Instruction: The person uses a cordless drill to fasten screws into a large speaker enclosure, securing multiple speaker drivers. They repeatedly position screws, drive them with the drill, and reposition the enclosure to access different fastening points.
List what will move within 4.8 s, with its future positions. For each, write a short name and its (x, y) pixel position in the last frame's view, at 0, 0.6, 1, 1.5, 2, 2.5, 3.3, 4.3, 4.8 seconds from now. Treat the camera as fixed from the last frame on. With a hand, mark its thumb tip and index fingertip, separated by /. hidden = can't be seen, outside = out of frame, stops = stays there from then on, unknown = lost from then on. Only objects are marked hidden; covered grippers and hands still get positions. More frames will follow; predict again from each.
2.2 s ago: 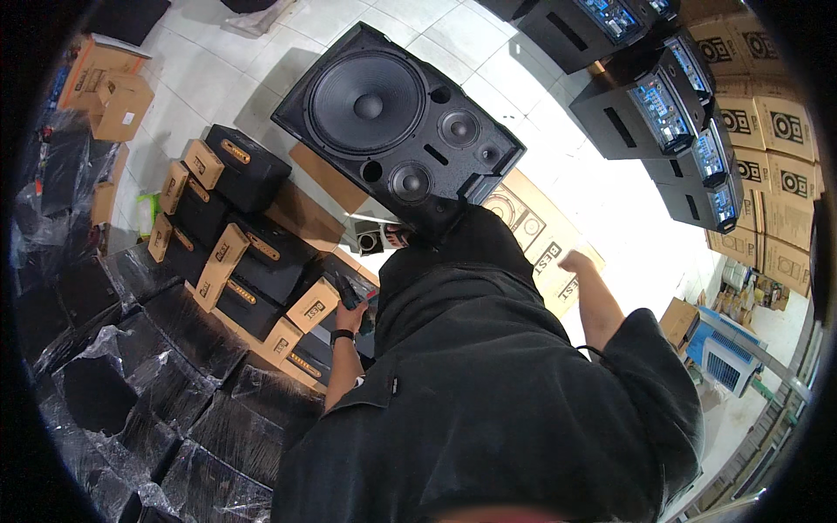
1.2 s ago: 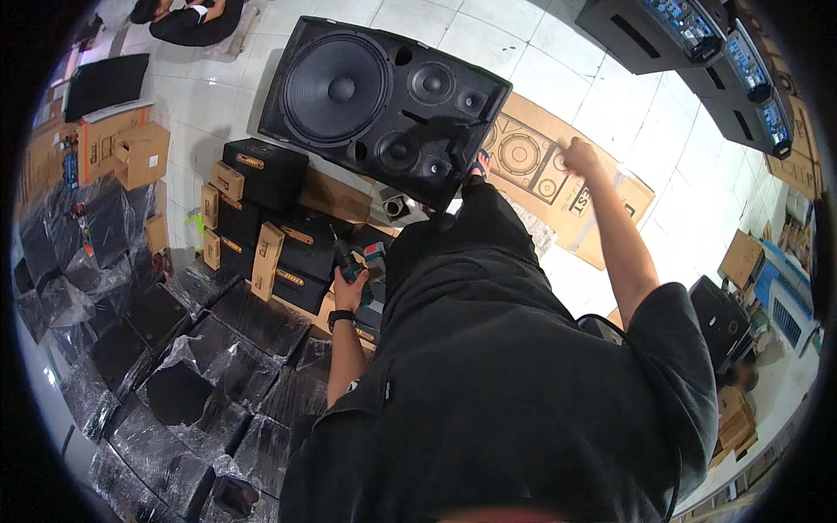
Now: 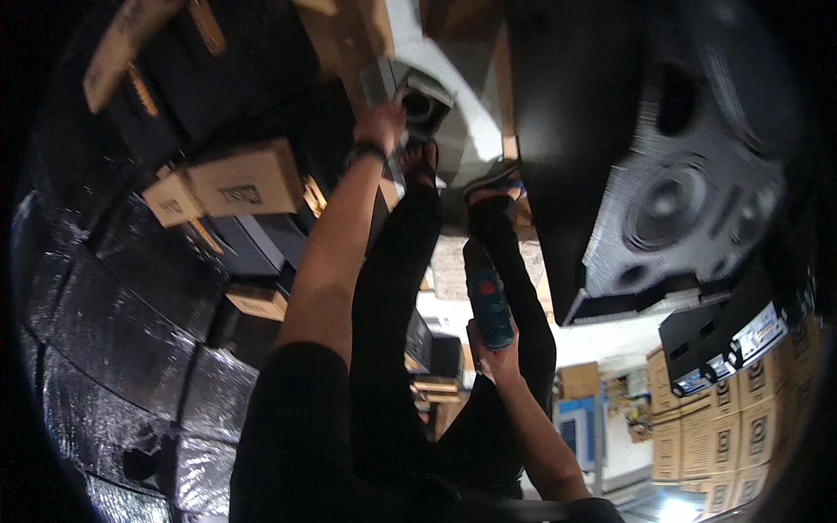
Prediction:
teal cordless drill: (488, 301) (490, 272) (507, 398) hidden hidden hidden hidden hidden hidden
left hand: (399, 113)/(393, 114) (416, 110)/(410, 104) (353, 213)/(362, 217) unknown
right hand: (470, 330)/(488, 296) (473, 314)/(479, 295) (477, 400)/(493, 364) unknown

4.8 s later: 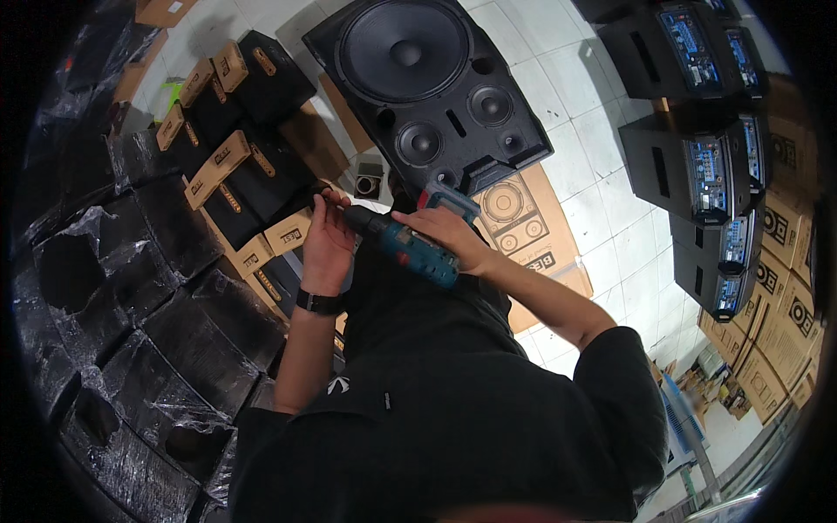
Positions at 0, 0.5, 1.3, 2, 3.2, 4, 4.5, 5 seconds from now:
teal cordless drill: (408, 245) (385, 264) (458, 322) (532, 282) (496, 225) hidden hidden hidden
small black screw: (327, 197) (355, 205) (412, 222) (543, 252) hidden hidden hidden hidden
left hand: (317, 196)/(332, 191) (334, 227)/(346, 222) (392, 206)/(413, 210) (547, 244)/(544, 250) (390, 249)/(390, 247) (386, 117)/(378, 105) stops
right hand: (419, 250)/(397, 213) (412, 267)/(382, 236) (442, 327)/(480, 307) (506, 295)/(524, 291) (513, 231)/(530, 240) (477, 70)/(477, 63) stops

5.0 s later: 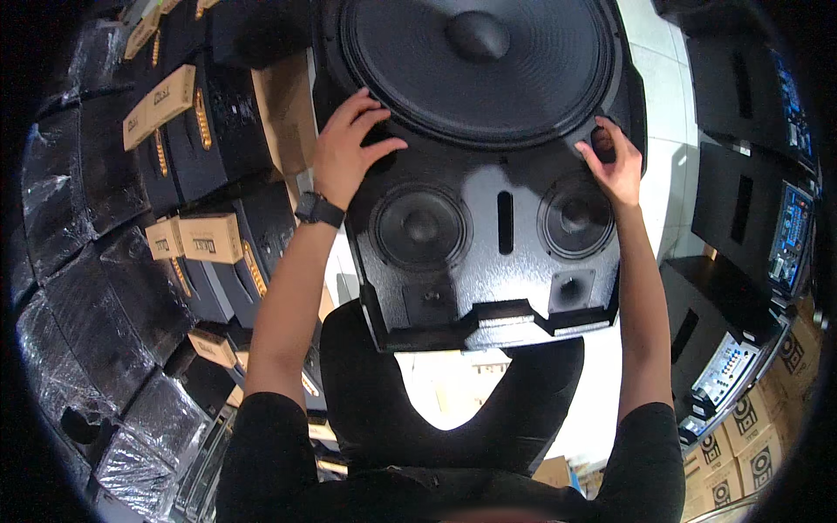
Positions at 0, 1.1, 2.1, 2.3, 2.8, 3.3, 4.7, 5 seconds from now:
large black woofer driver: (477, 37) (487, 57) (488, 55) (488, 54) (486, 54) (485, 54) (410, 73) (399, 74)
left hand: (397, 144)/(382, 115) (379, 136)/(370, 118) (389, 130)/(377, 116) (390, 131)/(379, 117) (395, 132)/(377, 118) (393, 128)/(375, 115) (380, 115)/(368, 98) (381, 118)/(370, 98)
right hand: (578, 144)/(597, 119) (584, 131)/(604, 109) (582, 125)/(607, 103) (583, 125)/(607, 101) (583, 126)/(608, 104) (584, 126)/(608, 107) (588, 122)/(611, 111) (588, 121)/(612, 109)

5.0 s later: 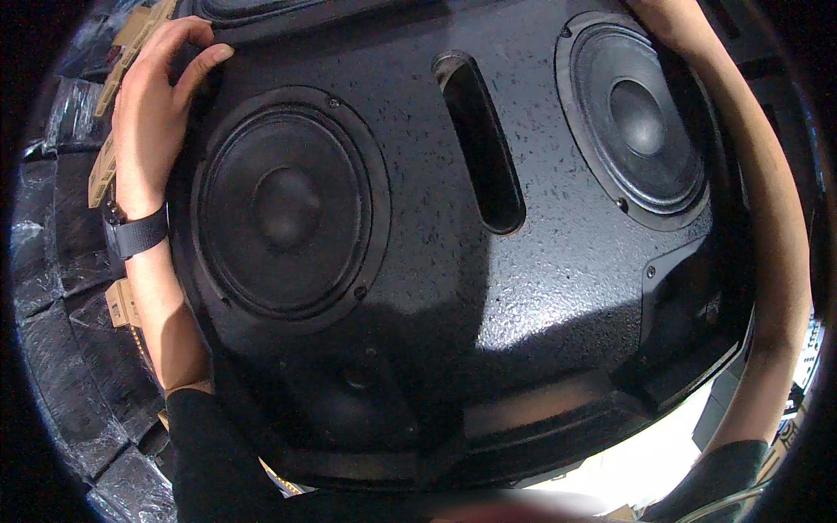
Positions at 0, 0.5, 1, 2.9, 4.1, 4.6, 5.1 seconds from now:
large black woofer driver: (268, 9) (265, 8) (270, 6) (236, 3) outside outside outside
left hand: (221, 50)/(205, 29) (217, 49)/(202, 30) (221, 48)/(203, 32) (210, 47)/(193, 37) (218, 46)/(196, 42) (219, 50)/(197, 45) (240, 75)/(218, 68)

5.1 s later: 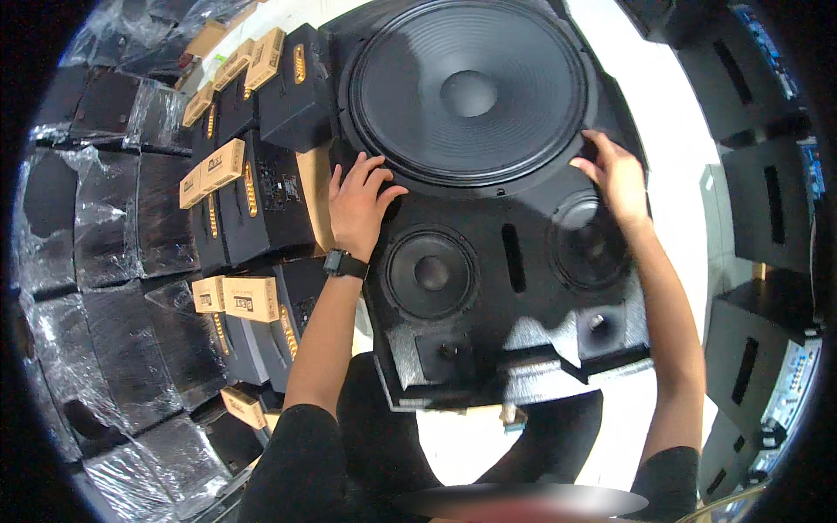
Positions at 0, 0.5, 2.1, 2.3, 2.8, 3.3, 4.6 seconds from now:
small black screw: hidden hidden (727, 488) hidden hidden outside hidden
large black woofer driver: (468, 94) (487, 94) stops
left hand: (402, 187)/(385, 177) (425, 211)/(408, 172) unknown
right hand: (574, 164)/(589, 135) (590, 453)/(606, 453) outside unknown

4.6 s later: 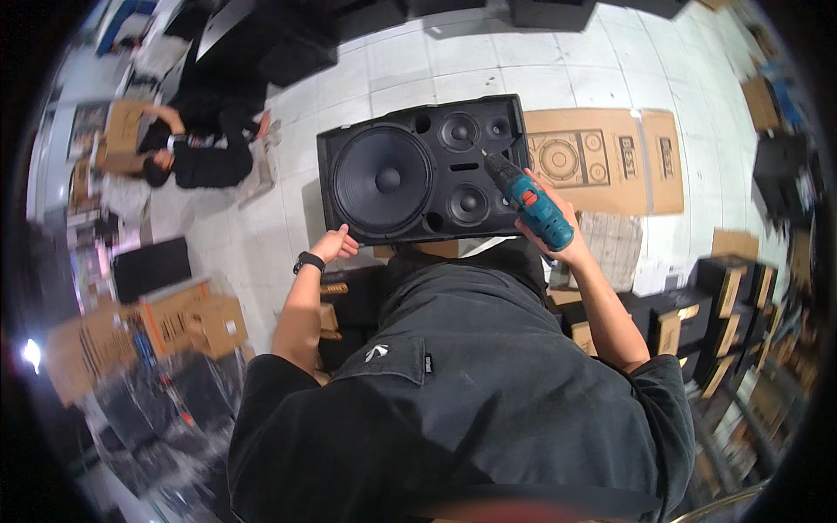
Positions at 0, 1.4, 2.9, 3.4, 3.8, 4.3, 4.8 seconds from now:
teal cordless drill: (528, 201) (440, 203) (434, 199) (438, 206) (441, 211) (443, 223) (447, 227)
small black screw: (479, 148) (437, 169) (436, 169) (437, 175) (436, 175) (424, 182) (414, 190)
left hand: (349, 222)/(358, 247) (444, 170)/(433, 190) (441, 169)/(435, 188) (435, 178)/(439, 173) (433, 179)/(437, 174) (419, 185)/(425, 178) (409, 192)/(414, 187)
right hand: (518, 225)/(528, 171) (424, 209)/(450, 187) (417, 207)/(445, 183) (420, 216)/(449, 191) (422, 222)/(450, 194) (424, 233)/(448, 208) (433, 240)/(447, 208)

